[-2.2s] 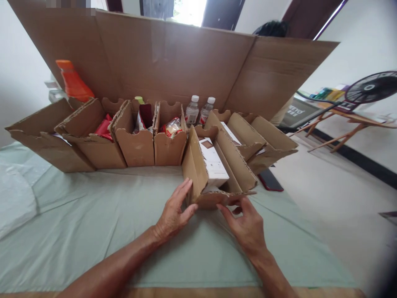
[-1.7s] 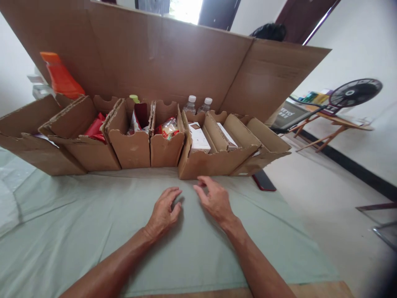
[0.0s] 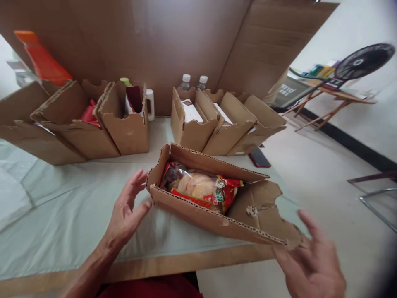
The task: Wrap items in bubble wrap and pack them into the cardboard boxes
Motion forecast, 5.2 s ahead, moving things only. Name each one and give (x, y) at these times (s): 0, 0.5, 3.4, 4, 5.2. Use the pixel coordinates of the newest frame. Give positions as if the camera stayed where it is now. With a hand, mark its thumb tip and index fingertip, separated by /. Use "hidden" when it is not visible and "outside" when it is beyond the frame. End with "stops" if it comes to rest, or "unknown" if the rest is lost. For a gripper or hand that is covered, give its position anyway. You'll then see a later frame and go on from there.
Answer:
cardboard box with rice cracker bag: (214, 197) (198, 158) (206, 148) stops
bubble wrap sheet: hidden hidden (57, 203) (119, 209) (121, 194)
left hand: (150, 198)/(144, 172) (162, 182)/(160, 173) (89, 218)/(95, 205) (78, 199)/(90, 193) (105, 223)/(110, 205)
right hand: (269, 237)/(292, 210) (217, 181)/(216, 178) unknown

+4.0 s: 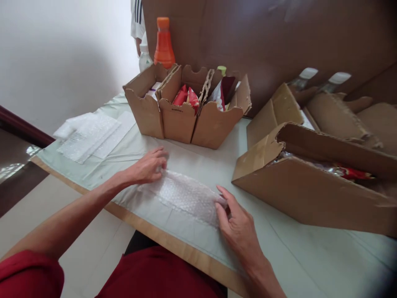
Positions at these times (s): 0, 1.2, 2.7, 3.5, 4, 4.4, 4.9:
bubble wrap sheet: (186, 197) (191, 184) (195, 186) (199, 189) (199, 192) (202, 196) (233, 246)
left hand: (155, 172)/(164, 171) (173, 204)/(178, 189) (184, 187)/(193, 188) (191, 186)/(200, 183) (194, 185)/(198, 179) (201, 205)/(203, 192) (224, 247)/(226, 249)
right hand: (219, 202)/(215, 185) (193, 208)/(188, 195) (195, 210)/(188, 206) (197, 206)/(193, 199) (198, 205)/(198, 196) (209, 204)/(205, 200) (231, 255)/(224, 227)

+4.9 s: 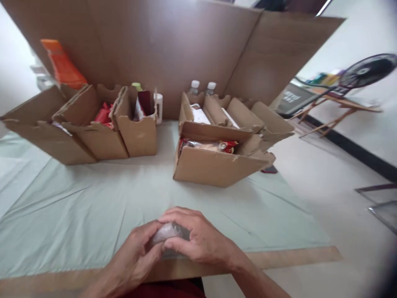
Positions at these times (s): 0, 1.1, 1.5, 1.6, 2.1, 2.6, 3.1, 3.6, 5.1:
cardboard box with rice cracker bag: (218, 156) (218, 156) (218, 156) (218, 156) (218, 156) (200, 183) (204, 186) (195, 164) (177, 126)
bubble wrap sheet: (169, 234) (250, 153) (237, 166) (233, 169) (241, 164) (230, 195) (224, 195) hidden hidden
right hand: (169, 244)/(157, 222) (252, 149)/(254, 149) (243, 166)/(244, 166) (245, 165)/(246, 169) (284, 164)/(282, 163) (221, 202)/(218, 186) (216, 221)/(221, 206) (209, 195)/(209, 185) (187, 196)/(181, 188)

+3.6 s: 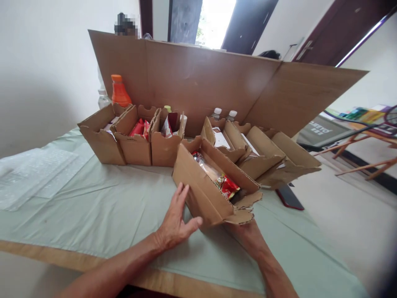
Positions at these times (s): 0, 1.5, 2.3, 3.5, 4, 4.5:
cardboard box with rice cracker bag: (212, 182) (196, 146) (193, 137) stops
cardboard box with maroon and white pouch: (167, 138) (167, 138) (167, 138) (166, 193) (157, 197) (207, 191)
left hand: (200, 219)/(187, 186) (188, 189)/(191, 183) (179, 245)/(189, 221) (123, 241)/(118, 227) (139, 290)/(126, 247) unknown
right hand: (222, 214)/(223, 205) (199, 213)/(194, 204) (194, 186)/(190, 177) (217, 192)/(212, 185) unknown

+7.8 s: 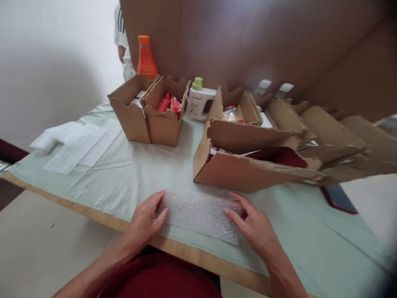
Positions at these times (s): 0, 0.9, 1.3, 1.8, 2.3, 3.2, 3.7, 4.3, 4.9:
cardboard box with maroon and white pouch: (251, 161) (257, 158) (252, 158) (242, 153) stops
bubble wrap sheet: (198, 215) (207, 215) (207, 215) (198, 212) (198, 219) (164, 198) (160, 192) (167, 187) (160, 193)
left hand: (165, 207)/(166, 192) (198, 181)/(198, 159) (192, 187)/(190, 165) (168, 193)/(169, 182) (165, 188)/(168, 187) (145, 242)/(156, 225) (143, 230)/(154, 204) (147, 214)/(160, 210) (71, 160)/(71, 160)
right hand: (228, 207)/(227, 196) (257, 187)/(255, 188) (255, 186)/(254, 187) (246, 212)/(241, 202) (222, 229)/(221, 216) (175, 233)/(168, 218) (174, 220)/(167, 216) (186, 218)/(168, 210) unknown

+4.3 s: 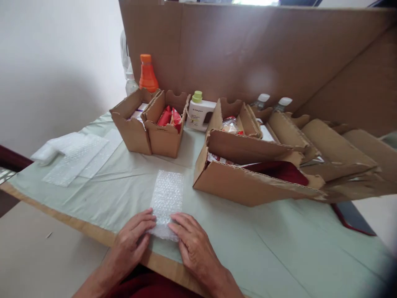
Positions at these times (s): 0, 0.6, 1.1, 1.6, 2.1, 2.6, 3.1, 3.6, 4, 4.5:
bubble wrap sheet: (166, 203) (158, 211) (158, 211) (158, 211) (160, 222) (158, 220) (163, 211) (162, 204) (164, 200) (162, 200)
bubble wrap sheet: (74, 161) (79, 156) (88, 167) (171, 216) (162, 218) (160, 217) (164, 208) (164, 202) (165, 198) (163, 198)
left hand: (145, 232)/(158, 228) (71, 172)/(71, 171) (94, 186)/(89, 191) (171, 261)/(166, 240) (153, 235)/(155, 231) (150, 226)/(154, 223) (157, 224)/(160, 222) (151, 227)/(158, 213) (152, 215)/(156, 200) (150, 227)/(158, 217)

